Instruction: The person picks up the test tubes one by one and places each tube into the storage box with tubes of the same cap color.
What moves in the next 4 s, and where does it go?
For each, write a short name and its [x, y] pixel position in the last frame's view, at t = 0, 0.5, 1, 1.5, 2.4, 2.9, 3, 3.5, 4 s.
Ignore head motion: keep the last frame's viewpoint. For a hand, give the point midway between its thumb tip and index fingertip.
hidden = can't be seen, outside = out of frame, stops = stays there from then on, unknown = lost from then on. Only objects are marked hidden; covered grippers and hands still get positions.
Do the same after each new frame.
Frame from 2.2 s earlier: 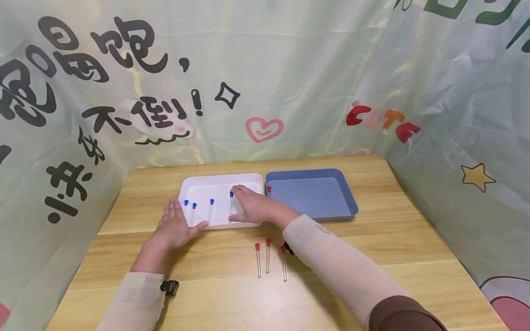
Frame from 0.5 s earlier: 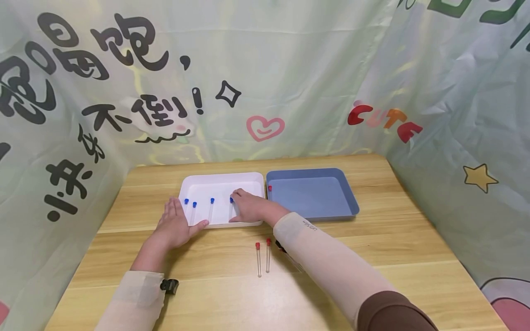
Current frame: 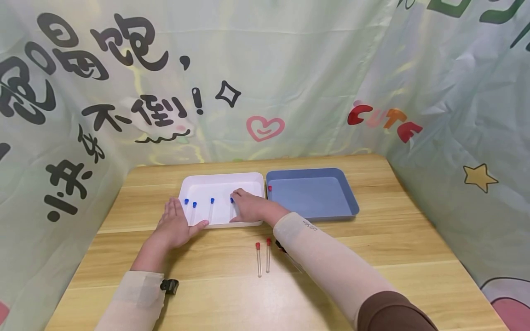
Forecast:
red-capped test tube: hidden hidden hidden [284, 250] [293, 259] stops

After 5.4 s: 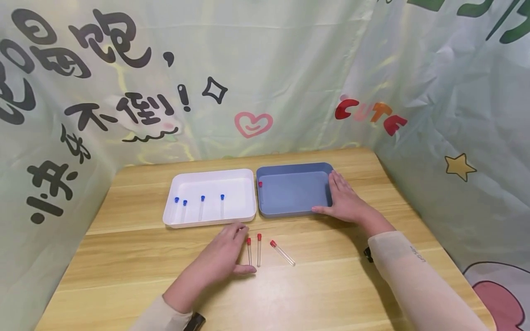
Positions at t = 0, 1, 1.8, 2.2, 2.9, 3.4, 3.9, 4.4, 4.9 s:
red-capped test tube: [249, 253] [249, 253] [249, 254] [248, 254] [249, 253] [252, 250] [257, 246] [262, 242] [265, 233]
left hand: [256, 250] [256, 258] [254, 260] [254, 260] [257, 256] [260, 252] [263, 245] [269, 240] [273, 232]

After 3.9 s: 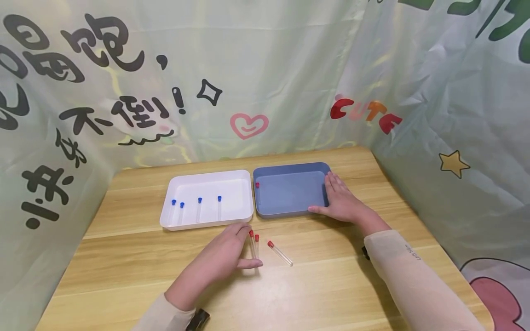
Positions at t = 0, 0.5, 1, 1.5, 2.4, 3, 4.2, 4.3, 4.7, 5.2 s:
red-capped test tube: [253, 246] [259, 242] [262, 234] [265, 227] [269, 217] [269, 209] [269, 198] [269, 198] [271, 198] [274, 198]
left hand: [260, 245] [265, 240] [269, 233] [272, 227] [276, 214] [275, 207] [277, 197] [277, 196] [278, 198] [280, 200]

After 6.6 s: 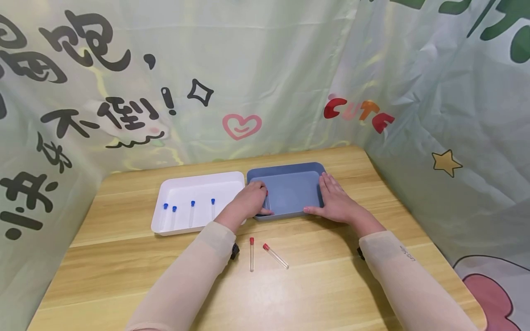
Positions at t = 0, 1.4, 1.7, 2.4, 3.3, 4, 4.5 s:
left hand: [274, 206] [273, 195] [271, 196] [269, 213] [270, 243] [276, 256] [278, 260]

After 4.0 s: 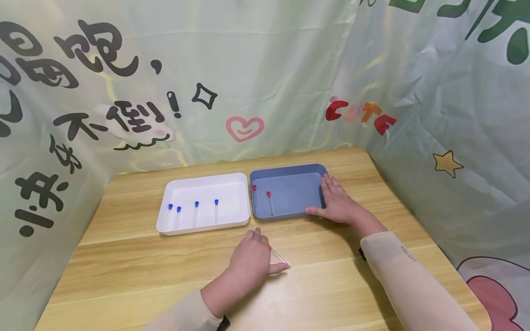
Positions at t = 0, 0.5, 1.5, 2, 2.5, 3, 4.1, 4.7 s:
red-capped test tube: hidden hidden hidden [251, 244] hidden hidden [257, 255] [258, 256]
left hand: [278, 256] [280, 260] [282, 261] [282, 263] [276, 260] [280, 263] [260, 258] [262, 257]

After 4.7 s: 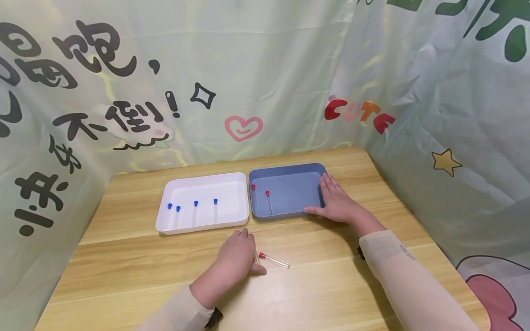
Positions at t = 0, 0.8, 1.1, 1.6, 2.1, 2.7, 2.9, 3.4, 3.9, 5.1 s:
red-capped test tube: [257, 256] [255, 252] [256, 250] [259, 245] [264, 241] [269, 235] [271, 232] [275, 227] [278, 221] [282, 202]
left hand: [261, 256] [260, 256] [260, 255] [263, 249] [269, 244] [275, 235] [277, 232] [280, 223] [285, 216] [290, 199]

